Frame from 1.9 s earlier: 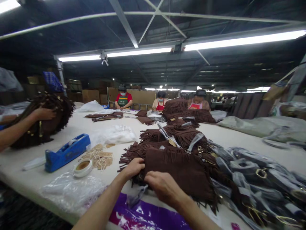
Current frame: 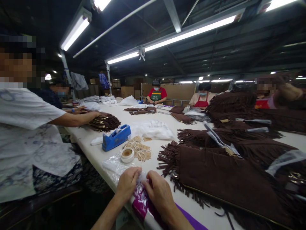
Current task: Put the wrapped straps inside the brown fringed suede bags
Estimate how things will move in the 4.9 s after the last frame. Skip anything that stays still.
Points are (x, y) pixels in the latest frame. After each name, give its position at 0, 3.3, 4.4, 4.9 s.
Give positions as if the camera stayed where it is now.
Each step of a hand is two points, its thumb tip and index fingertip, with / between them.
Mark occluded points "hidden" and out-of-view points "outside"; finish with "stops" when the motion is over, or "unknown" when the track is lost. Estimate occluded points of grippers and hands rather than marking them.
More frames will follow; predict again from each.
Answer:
brown fringed suede bag: (222, 182) (246, 184) (223, 180) (228, 184)
clear plastic bag: (120, 171) (136, 173) stops
left hand: (139, 170)/(143, 172) (242, 161)/(236, 168) (206, 182)/(211, 187) (209, 189)/(217, 191)

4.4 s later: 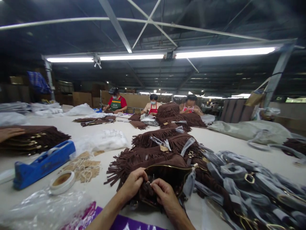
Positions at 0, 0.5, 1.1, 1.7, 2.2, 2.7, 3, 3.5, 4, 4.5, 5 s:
brown fringed suede bag: (153, 174) (156, 175) (155, 174) (154, 173) (158, 174) (155, 173) (154, 170) (156, 171) (158, 171) (166, 175) (165, 172)
coiled strap wrapped in plastic: hidden hidden hidden hidden hidden hidden (245, 171) (248, 172) (177, 151) (156, 168) (149, 169)
left hand: (144, 181)/(147, 183) (146, 186)/(151, 185) (148, 184)/(150, 184) (147, 185)/(153, 185) (147, 188)/(153, 190) (149, 185)/(151, 189) (155, 179)/(153, 182) (241, 186)/(236, 181) (169, 148)/(170, 138) (150, 178)/(162, 173) (149, 175)/(154, 163)
right hand: (152, 183)/(153, 189) (152, 182)/(153, 188) (160, 192)/(159, 199) (160, 192)/(162, 201) (155, 190)/(153, 197) (156, 191)/(154, 192) (157, 183)/(153, 185) unknown

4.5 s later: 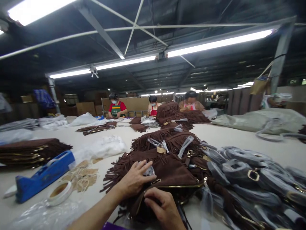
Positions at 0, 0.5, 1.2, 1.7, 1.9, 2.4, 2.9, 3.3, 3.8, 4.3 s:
brown fringed suede bag: (158, 179) (157, 175) (157, 175) (155, 175) (155, 176) (154, 176) stops
coiled strap wrapped in plastic: (148, 172) (140, 174) (137, 176) (140, 188) (140, 190) (137, 187) (127, 193) stops
left hand: (144, 183)/(156, 177) (142, 180)/(146, 167) (141, 182)/(144, 172) (143, 188)/(149, 188) (142, 185)/(147, 189) (139, 171)/(140, 177) (152, 181)/(151, 189) (155, 190)/(157, 197) (153, 188)/(153, 199) (150, 187)/(149, 192)
right hand: (147, 199)/(144, 203) (149, 183)/(148, 189) (149, 185)/(152, 194) (148, 185)/(149, 193) (148, 188)/(151, 196) (149, 184)/(149, 185) (164, 185)/(162, 177) (163, 197)/(161, 182) (157, 184)/(155, 182) (155, 187)/(155, 186)

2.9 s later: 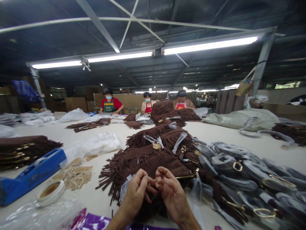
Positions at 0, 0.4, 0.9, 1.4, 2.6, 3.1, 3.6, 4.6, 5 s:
brown fringed suede bag: (152, 171) (152, 171) (152, 171) (152, 172) (151, 174) (153, 176) (147, 177) (146, 181) (146, 178)
coiled strap wrapped in plastic: (126, 189) (126, 189) (126, 189) (126, 189) (126, 189) (124, 189) (165, 187) hidden hidden
left hand: (151, 176)/(149, 183) (154, 184)/(155, 190) (152, 183)/(151, 192) (148, 181)/(147, 186) (148, 187)/(146, 190) (135, 213)/(142, 205) (135, 194)/(138, 197) (126, 225)/(131, 215) outside/(149, 214)
right hand: (163, 179)/(160, 171) (162, 190)/(159, 177) (156, 178)/(153, 177) (154, 181)/(153, 181) (150, 187)/(148, 194) (133, 184)/(134, 179) (166, 184)/(164, 183) unknown

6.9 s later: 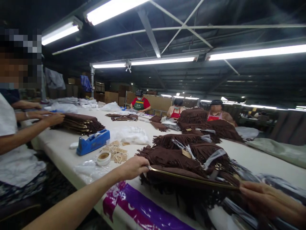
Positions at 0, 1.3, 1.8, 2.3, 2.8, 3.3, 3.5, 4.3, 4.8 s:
brown fringed suede bag: (186, 176) (184, 194) stops
brown paper tag with string: (125, 144) (125, 144) (130, 140) (135, 135) (159, 151) (160, 186) (160, 205) hidden hidden
left hand: (147, 168)/(148, 171) (130, 151)/(130, 153) (135, 144)/(134, 142) (134, 135)/(133, 137) (156, 159)/(155, 160) (150, 191)/(151, 195) (155, 196)/(156, 196) (145, 190)/(141, 195) (139, 209)/(140, 203)

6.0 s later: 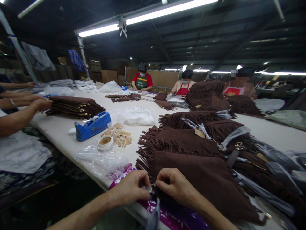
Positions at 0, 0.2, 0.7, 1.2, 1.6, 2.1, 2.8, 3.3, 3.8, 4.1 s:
brown paper tag with string: hidden hidden hidden hidden hidden hidden hidden (161, 190) (162, 182) (159, 182)
left hand: (148, 199)/(149, 188) (148, 190)/(149, 184) (148, 189)/(152, 183) (147, 193)/(152, 183) (140, 173)/(148, 170) (150, 172)/(150, 169) (154, 179)/(148, 186) (146, 175)/(143, 176) (145, 173)/(145, 175) (157, 181)/(157, 183)
right hand: (159, 183)/(158, 189) (160, 184)/(158, 189) (157, 187)/(157, 191) (153, 189)/(154, 194) (160, 187)/(152, 182) (151, 175)/(153, 182) (153, 177)/(153, 176) (161, 197)/(157, 191) (164, 177)/(165, 181) (161, 175)/(160, 179)

